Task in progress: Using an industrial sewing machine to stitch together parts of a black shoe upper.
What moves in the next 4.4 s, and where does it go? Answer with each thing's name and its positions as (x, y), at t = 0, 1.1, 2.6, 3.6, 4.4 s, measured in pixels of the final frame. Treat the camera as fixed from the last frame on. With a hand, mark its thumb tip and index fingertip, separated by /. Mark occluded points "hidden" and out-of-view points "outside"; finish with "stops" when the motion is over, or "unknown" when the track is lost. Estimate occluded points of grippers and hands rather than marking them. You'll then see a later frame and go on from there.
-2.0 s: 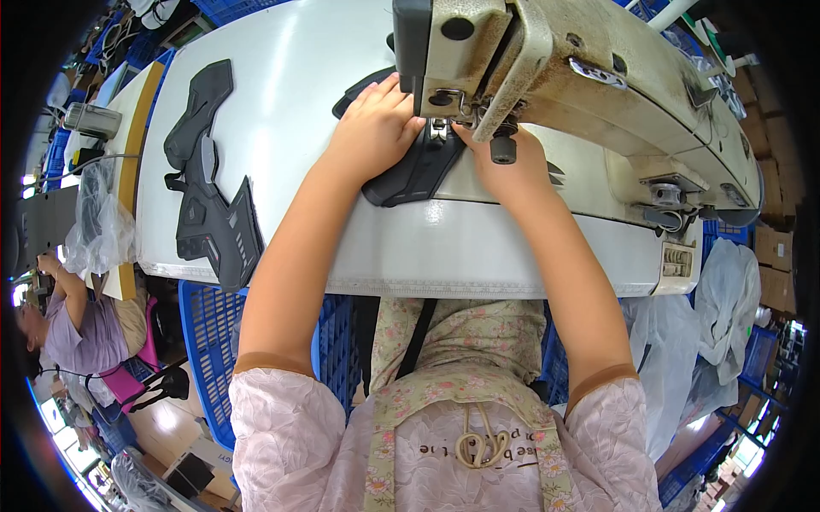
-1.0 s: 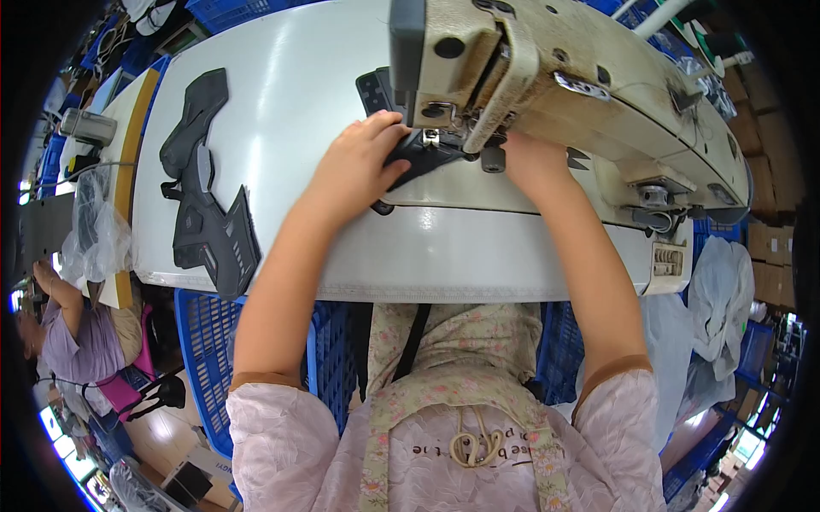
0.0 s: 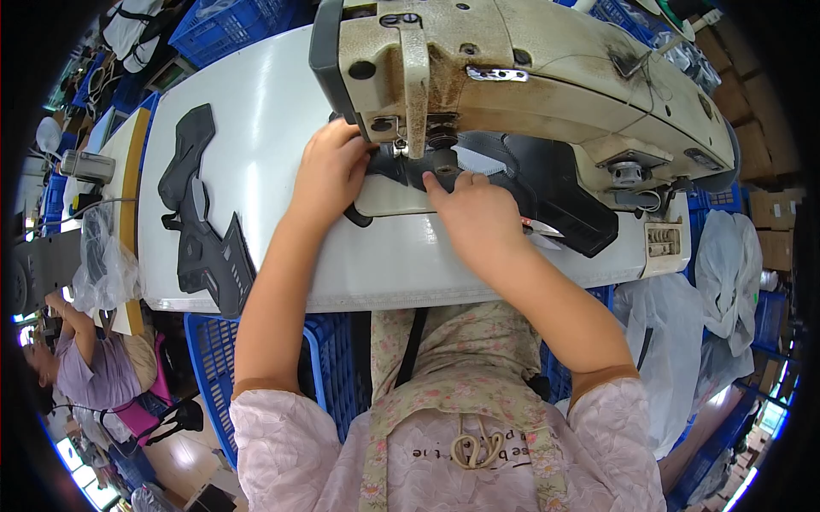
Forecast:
black shoe upper: (493, 173) (494, 170) (493, 169) (488, 166) (477, 140)
orange-handled thread snips: (532, 225) (523, 222) (490, 208) (487, 206) (491, 182)
left hand: (366, 161)/(370, 150) (354, 173)/(387, 157) (349, 155)/(377, 142) (350, 153)/(375, 142) (355, 144)/(360, 128)
right hand: (457, 209)/(434, 177) (436, 193)/(433, 175) (420, 186)/(423, 171) (424, 189)/(428, 181) (418, 158)/(418, 138)

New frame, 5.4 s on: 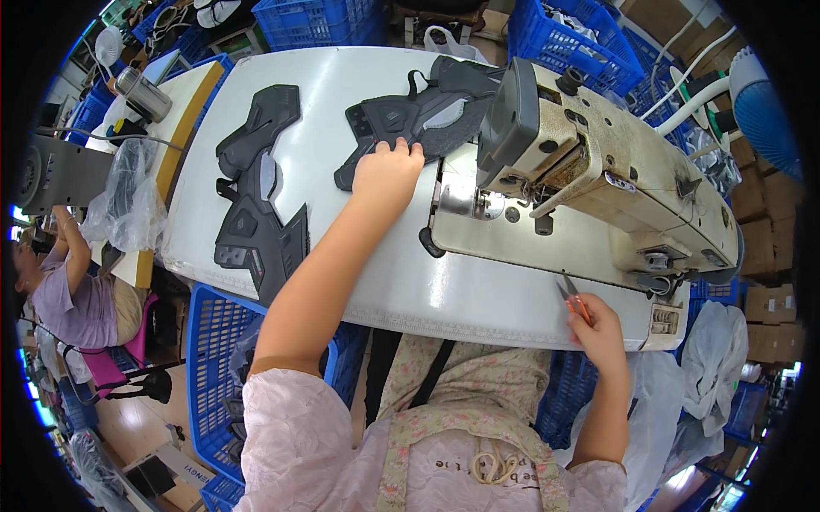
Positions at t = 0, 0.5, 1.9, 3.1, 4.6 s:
black shoe upper: (416, 118) (416, 117) outside outside (264, 423)
orange-handled thread snips: (575, 300) (449, 187) (465, 248) (480, 368) (424, 363)
left hand: (397, 174)/(415, 147) (403, 170)/(410, 147) (309, 105)/(322, 86) (364, 382)/(349, 328) (296, 430)/(281, 422)
right hand: (569, 317)/(568, 303) (450, 208)/(462, 183) (455, 265)/(464, 237) (464, 378)/(480, 342) (431, 376)/(417, 350)

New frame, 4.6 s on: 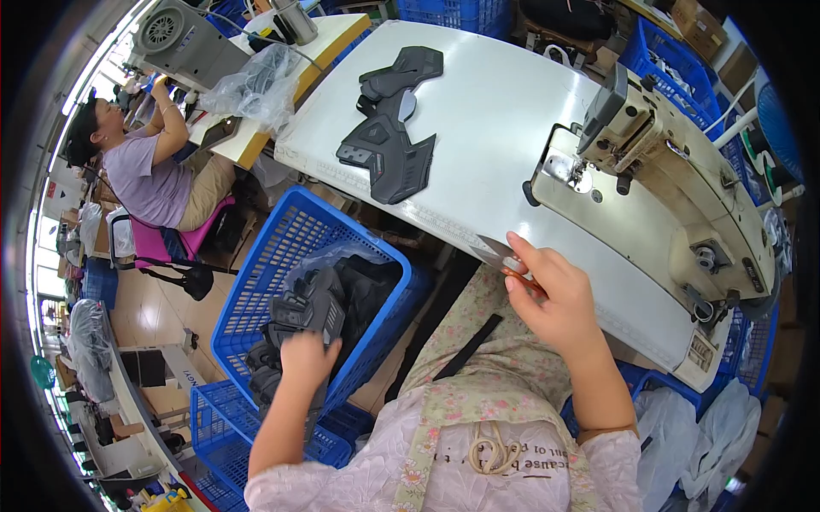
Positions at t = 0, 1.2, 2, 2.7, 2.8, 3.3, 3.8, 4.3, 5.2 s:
black shoe upper: (311, 314) (426, 334) (426, 334) (426, 334) (426, 334) (426, 334) (426, 334) (426, 334) hidden
black shoe upper: (391, 124) (435, 63) (633, 258) (633, 259) (635, 262) (653, 246) (547, 253) (563, 257) (594, 270)
orange-handled thread snips: (510, 262) (614, 340) hidden hidden hidden hidden (629, 333) (611, 320) (629, 327)
black fabric lining piece: hidden hidden (623, 456) (620, 458) (619, 460) (654, 451) (645, 356) (617, 334) (639, 336)
left hand: (331, 345)/(319, 333) (337, 36)/(328, 29) (452, 232)/(473, 214) (452, 224)/(462, 206) (455, 228)/(464, 209) (472, 247)/(497, 226) (626, 294)/(633, 273) (569, 293)/(587, 245) (541, 245)/(543, 201)
right hand: (510, 281)/(509, 245) (635, 339)/(643, 323) (616, 455)/(622, 462) (615, 456)/(625, 467) (616, 455)/(626, 467) (647, 450)/(652, 455) (650, 383)/(632, 337) (625, 335)/(615, 322) (641, 343)/(633, 333)

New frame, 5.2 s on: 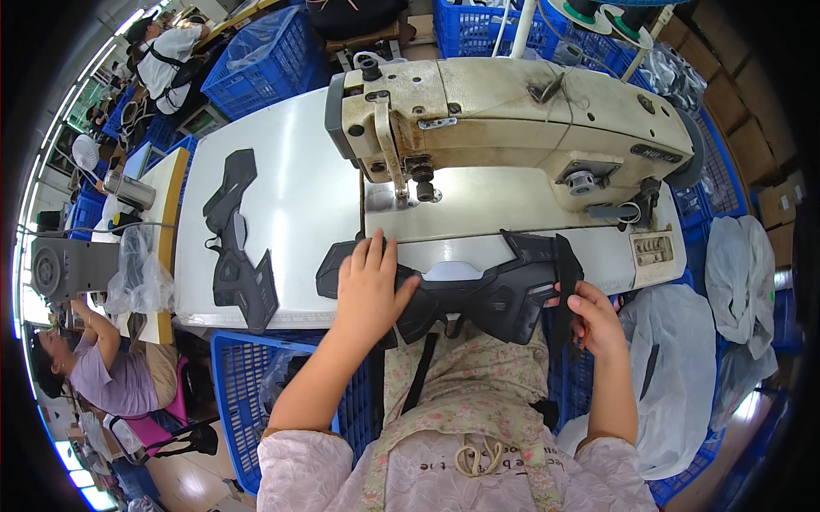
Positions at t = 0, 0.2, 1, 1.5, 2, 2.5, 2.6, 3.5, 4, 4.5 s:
black shoe upper: (448, 292) (458, 282) (442, 275) (439, 276) (440, 276) (439, 273) (437, 271) (439, 255) stops
orange-handled thread snips: (548, 291) (549, 288) (536, 257) (534, 261) (533, 261) (534, 258) (533, 254) hidden hidden hidden
black fabric lining piece: (565, 292) (568, 264) (458, 229) (457, 230) (456, 231) (455, 228) (453, 225) (456, 214) stops
right hand: (569, 300)/(559, 290) (562, 297)/(578, 263) (464, 259)/(444, 237) (465, 262)/(443, 238) (464, 262)/(444, 242) (462, 261)/(443, 242) (461, 255)/(442, 237) (462, 241)/(443, 225) stops

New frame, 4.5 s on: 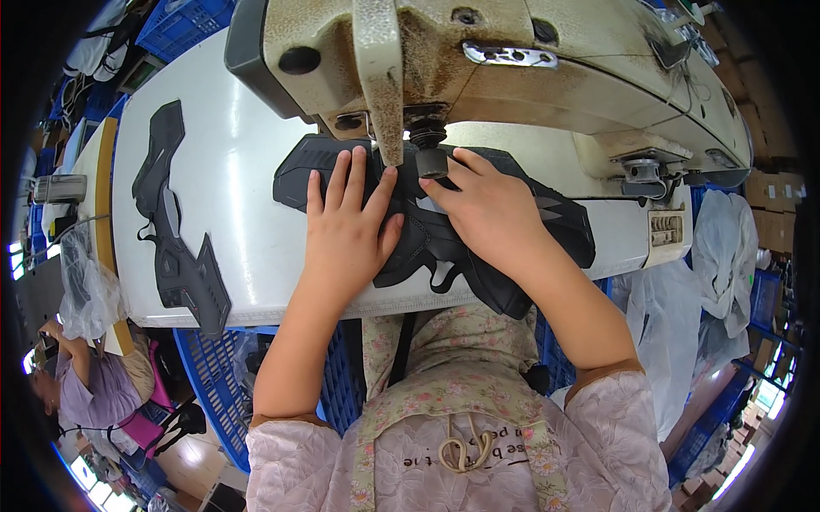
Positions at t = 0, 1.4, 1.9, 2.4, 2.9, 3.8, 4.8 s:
black shoe upper: (429, 228) (417, 201) (406, 206) (400, 228) (395, 222) (394, 206) (344, 202)
orange-handled thread snips: hidden hidden (534, 205) (530, 222) (527, 218) (520, 198) (529, 203)
black fabric lining piece: (461, 170) (461, 150) (439, 168) (422, 172) (415, 165) (421, 166) (388, 209)
left hand: (393, 217)/(386, 176) (386, 180)/(356, 133) (372, 181)/(354, 139) (379, 206)/(362, 162) (384, 206)/(359, 151) (375, 172)/(356, 133) (336, 172)/(358, 149)
right hand: (453, 207)/(430, 179) (447, 176)/(421, 149) (438, 189)/(425, 167) (430, 201)/(415, 172) (426, 201)/(415, 166) (417, 171)/(402, 143) (427, 210)/(404, 183)

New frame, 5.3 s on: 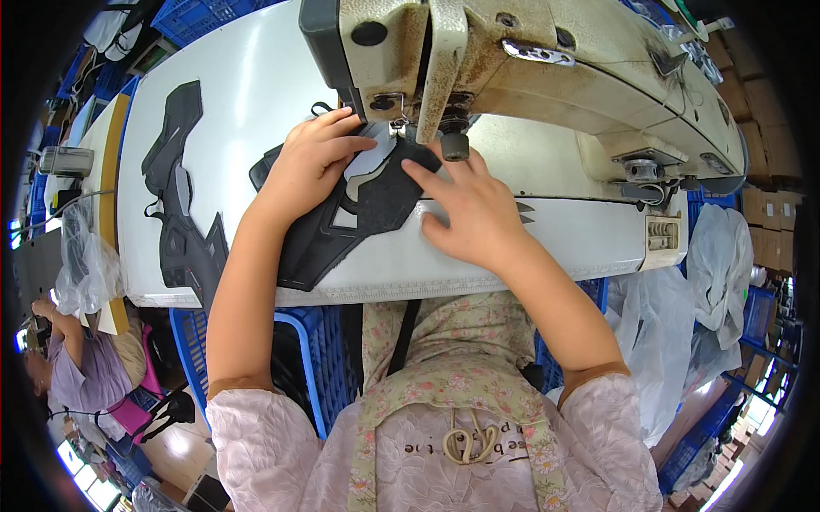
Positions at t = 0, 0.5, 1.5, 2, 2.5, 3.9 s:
black shoe upper: (352, 179) (348, 181) (352, 183) (369, 194) (389, 192) (391, 160)
orange-handled thread snips: (523, 212) (514, 216) (511, 208) (522, 194) (529, 181) (532, 150)
black fabric lining piece: (389, 195) (382, 198) (391, 187) (407, 182) (420, 173) hidden
left hand: (343, 157)/(369, 146) (339, 159)/(369, 150) (340, 162)/(376, 147) (342, 176)/(381, 151) (347, 184)/(381, 153) (365, 175)/(388, 145)
right hand: (427, 212)/(412, 167) (427, 203)/(403, 175) (423, 206)/(407, 181) (437, 187)/(425, 169) (439, 159)/(435, 150) (450, 138)/(454, 140)

